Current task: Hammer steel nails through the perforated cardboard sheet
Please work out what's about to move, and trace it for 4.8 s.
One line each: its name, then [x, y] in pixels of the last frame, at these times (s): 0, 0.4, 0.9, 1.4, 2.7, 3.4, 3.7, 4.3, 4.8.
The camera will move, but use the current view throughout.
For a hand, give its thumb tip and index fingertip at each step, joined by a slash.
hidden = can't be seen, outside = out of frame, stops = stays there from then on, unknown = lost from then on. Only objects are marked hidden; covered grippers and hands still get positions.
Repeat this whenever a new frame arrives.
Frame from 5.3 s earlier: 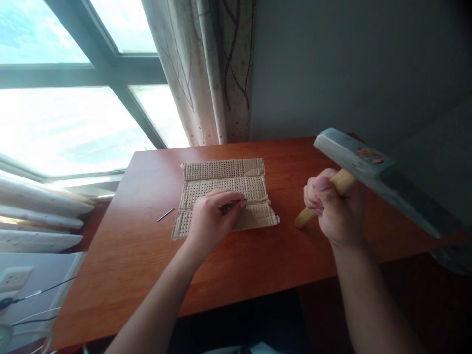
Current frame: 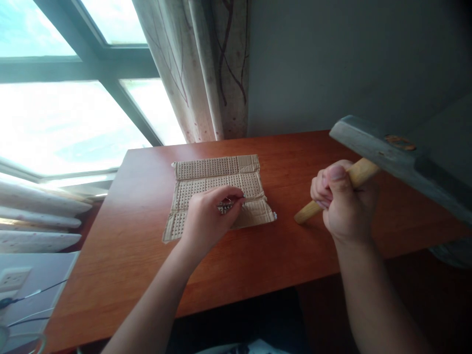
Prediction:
hammer with wooden handle: [360, 172] [359, 172] [358, 172] [334, 175] [276, 195] [270, 196] [270, 199] [277, 195] [299, 171]
left hand: [240, 200]/[242, 200] [240, 201]/[242, 200] [241, 201]/[242, 201] [240, 202]/[244, 201] [241, 203]/[247, 203] [241, 216]/[240, 197] stops
right hand: [330, 167]/[330, 190] [328, 167]/[327, 189] [327, 168]/[326, 190] [307, 175]/[312, 196] [269, 201]/[283, 212] [266, 200]/[284, 213] [265, 202]/[278, 215] [267, 201]/[288, 216] [289, 177]/[290, 181]

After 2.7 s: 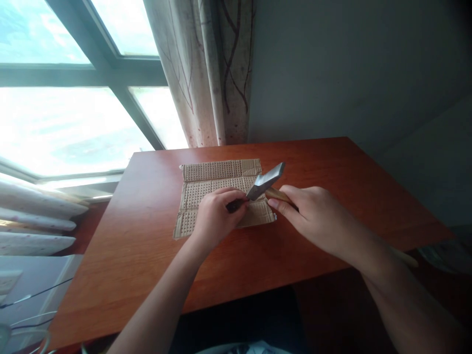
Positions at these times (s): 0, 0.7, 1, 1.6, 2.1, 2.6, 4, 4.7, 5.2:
hammer with wooden handle: [277, 196] [272, 197] [271, 199] [277, 195] [296, 175] [299, 200] [279, 199] stops
perforated cardboard sheet: [223, 190] [223, 190] [223, 190] [223, 190] [223, 190] [223, 190] [223, 190] [230, 192] [285, 167]
left hand: [244, 204]/[250, 204] [243, 216]/[243, 198] [243, 216]/[243, 199] [244, 217]/[243, 199] [244, 216]/[243, 200] [244, 220]/[243, 200] [171, 192]/[178, 188] [200, 198]/[213, 199] [264, 171]/[274, 175]
right hand: [271, 200]/[283, 211] [268, 200]/[284, 212] [267, 202]/[279, 214] [269, 201]/[288, 214] [288, 180]/[289, 184] [285, 177]/[288, 174] [273, 179]/[265, 183] [269, 191]/[258, 194] [321, 172]/[313, 170]

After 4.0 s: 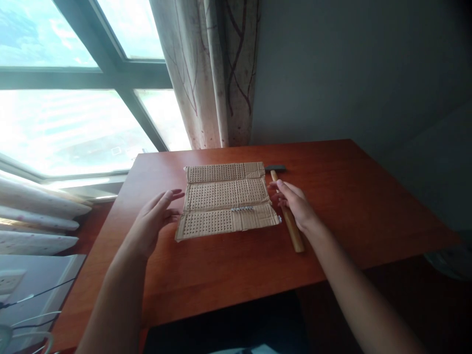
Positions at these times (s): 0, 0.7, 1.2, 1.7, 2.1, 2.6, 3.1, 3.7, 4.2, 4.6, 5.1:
perforated cardboard sheet: [227, 198] [235, 194] [290, 169] [302, 165] [300, 175] [290, 167] [298, 166] stops
left hand: [176, 194]/[182, 190] [205, 200]/[217, 201] [268, 174]/[278, 178] [291, 170]/[295, 172] [294, 182]/[297, 179] [282, 176]/[285, 172] [289, 175]/[291, 173] [243, 181]/[243, 184] [239, 199]/[239, 207] [237, 196]/[240, 204] [237, 196]/[241, 204]
right hand: [277, 181]/[269, 185] [273, 194]/[262, 197] [326, 175]/[318, 173] unknown

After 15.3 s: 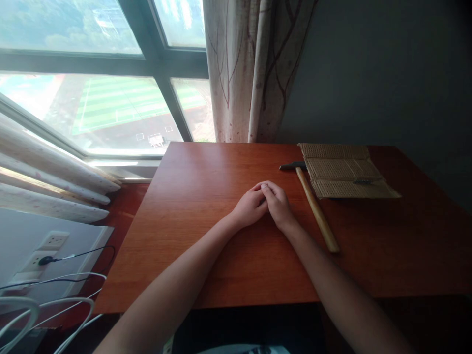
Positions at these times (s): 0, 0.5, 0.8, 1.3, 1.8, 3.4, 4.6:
hammer with wooden handle: [313, 205] [313, 205] [313, 205] [313, 205] [314, 208] hidden [173, 234]
left hand: [271, 200]/[274, 203] [270, 200]/[273, 203] [270, 200]/[272, 204] [271, 203]/[273, 205] [269, 221]/[273, 222] unknown
right hand: [262, 185]/[255, 191] [262, 185]/[255, 191] [263, 184]/[254, 191] [281, 195]/[269, 194] [320, 215]/[324, 213] [297, 223]/[292, 212] [298, 224]/[293, 215]

